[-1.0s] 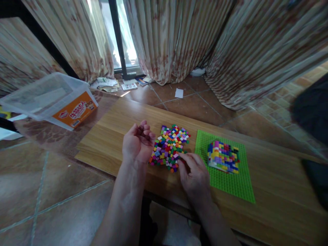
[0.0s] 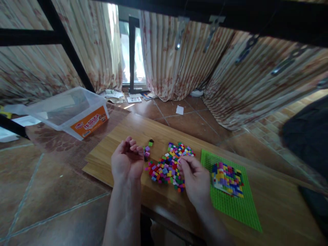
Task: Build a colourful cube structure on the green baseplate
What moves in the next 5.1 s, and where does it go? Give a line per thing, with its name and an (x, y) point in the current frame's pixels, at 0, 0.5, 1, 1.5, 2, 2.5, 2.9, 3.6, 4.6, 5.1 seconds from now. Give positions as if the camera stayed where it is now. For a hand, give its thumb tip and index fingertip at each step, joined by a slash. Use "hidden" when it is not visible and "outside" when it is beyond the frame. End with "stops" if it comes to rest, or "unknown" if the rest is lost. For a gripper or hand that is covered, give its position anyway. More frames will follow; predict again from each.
pink brick: (180, 160) (152, 131) (156, 134) (155, 141) (154, 149) stops
lavender brick: (148, 149) (148, 149) (148, 149) (147, 150) (164, 155) (248, 179) (228, 180) (223, 181) stops
left hand: (128, 142)/(129, 139) (118, 143)/(118, 139) (118, 143)/(116, 139) (118, 143)/(117, 140) (122, 142)/(122, 138) (173, 142)/(174, 142) (220, 170)/(215, 167) (221, 172)/(218, 169) (226, 177)/(220, 170) (189, 149)/(188, 148)
right hand: (181, 160)/(178, 160) (160, 141)/(156, 141) (157, 135)/(154, 136) (153, 150)/(147, 148) (166, 157)/(163, 156) (251, 183)/(246, 178) (235, 185)/(230, 180) (244, 180)/(241, 174) (234, 179)/(237, 168) (243, 178)/(243, 172)

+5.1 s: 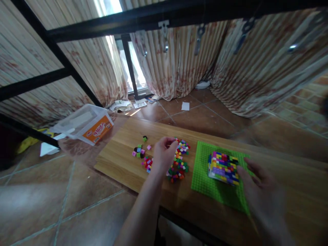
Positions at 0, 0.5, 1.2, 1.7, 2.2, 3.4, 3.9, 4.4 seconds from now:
light blue brick: (139, 150) hidden hidden hidden hidden (206, 157) (228, 171) (227, 172)
left hand: (176, 142)/(177, 141) (141, 151)/(140, 150) (145, 149)/(144, 150) (147, 147)/(144, 149) (142, 148)/(142, 148) (206, 162)/(209, 159) (229, 175)/(232, 172) (227, 174)/(230, 171)

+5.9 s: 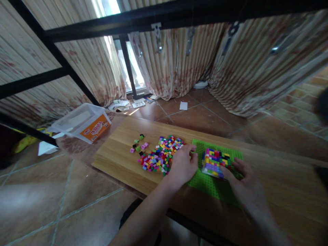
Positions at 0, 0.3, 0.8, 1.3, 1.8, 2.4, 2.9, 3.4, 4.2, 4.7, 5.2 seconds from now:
light blue brick: hidden hidden hidden hidden hidden (220, 162) (236, 170) (228, 168) (225, 168) stops
left hand: (195, 154)/(199, 151) (161, 137)/(162, 133) (153, 140)/(150, 135) (148, 148)/(148, 148) (154, 161)/(154, 161) (223, 167)/(225, 163) (238, 175)/(242, 170) (208, 158)/(206, 152) (209, 160)/(207, 154) stops
right hand: (222, 165)/(233, 159) (229, 164)/(236, 160) (230, 162)/(234, 158) (230, 163)/(232, 159) (237, 164)/(237, 159) (243, 167)/(234, 163) (243, 171)/(237, 167) (234, 168)/(229, 167) (230, 170)/(226, 167) (231, 170)/(224, 168) (230, 170)/(223, 169)

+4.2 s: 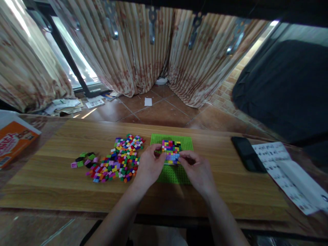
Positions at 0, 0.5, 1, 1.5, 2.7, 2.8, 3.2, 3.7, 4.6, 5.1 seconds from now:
small dark purple brick: hidden hidden hidden hidden hidden hidden (160, 151) (172, 157) (189, 153) (181, 154)
left hand: (164, 153)/(163, 147) (164, 153)/(164, 148) (164, 153)/(164, 148) (134, 145)/(136, 145) (135, 149)/(139, 151) (135, 147)/(138, 150) (159, 149)/(160, 153) (172, 152)/(172, 158) (159, 142)/(156, 143) (164, 146)/(161, 147)
right hand: (180, 157)/(177, 155) (180, 157)/(177, 157) (180, 158)/(176, 158) (190, 152)/(188, 150) (185, 153)/(183, 152) (185, 152)/(183, 152) (173, 156)/(171, 151) (174, 157)/(172, 156) (189, 153)/(189, 154) (182, 155)/(179, 155)

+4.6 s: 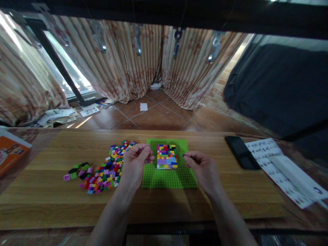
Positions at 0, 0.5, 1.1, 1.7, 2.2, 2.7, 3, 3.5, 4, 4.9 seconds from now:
small dark purple brick: (184, 156) (176, 157) (176, 158) (176, 158) hidden hidden hidden hidden hidden hidden
small dark purple brick: hidden hidden hidden hidden (159, 152) (171, 158) (171, 157) (180, 160) (176, 162) (177, 161)
left hand: (153, 148)/(150, 148) (159, 151)/(156, 152) (157, 151)/(154, 152) (160, 152)/(158, 153) (162, 154)/(161, 153) (171, 160)/(172, 159) (173, 159)/(172, 160) (156, 150)/(154, 150) (157, 151)/(154, 150) (158, 152)/(156, 152)
right hand: (184, 156)/(184, 157) (177, 159)/(175, 159) (178, 156)/(176, 159) (175, 155)/(176, 159) (183, 150)/(182, 156) (171, 160)/(170, 158) (173, 158)/(172, 159) (182, 161)/(179, 161) (177, 162)/(176, 160) (177, 159)/(177, 162)

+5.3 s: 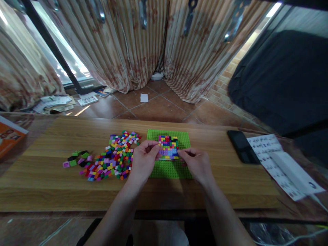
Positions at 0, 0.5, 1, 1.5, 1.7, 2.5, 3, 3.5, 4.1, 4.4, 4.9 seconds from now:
small yellow brick: (161, 145) (159, 143) (171, 151) (175, 155) (174, 155) (174, 154) (176, 158) stops
left hand: (163, 145)/(160, 145) (161, 144)/(158, 144) (174, 153)/(172, 151) (154, 145)/(154, 144) (157, 149)/(158, 147) (158, 150)/(160, 149) (159, 150)/(160, 149) (159, 151)/(160, 149) (148, 143)/(150, 144) (113, 133)/(115, 137) (101, 137)/(102, 138)
right hand: (178, 149)/(177, 154) (189, 143)/(186, 151) (171, 154)/(170, 151) (178, 156)/(175, 155) (175, 156)/(173, 155) (176, 155)/(174, 156) (182, 149)/(182, 145) (174, 151)/(177, 141) (195, 142)/(194, 136) (151, 167)/(147, 166) (132, 175)/(134, 171)

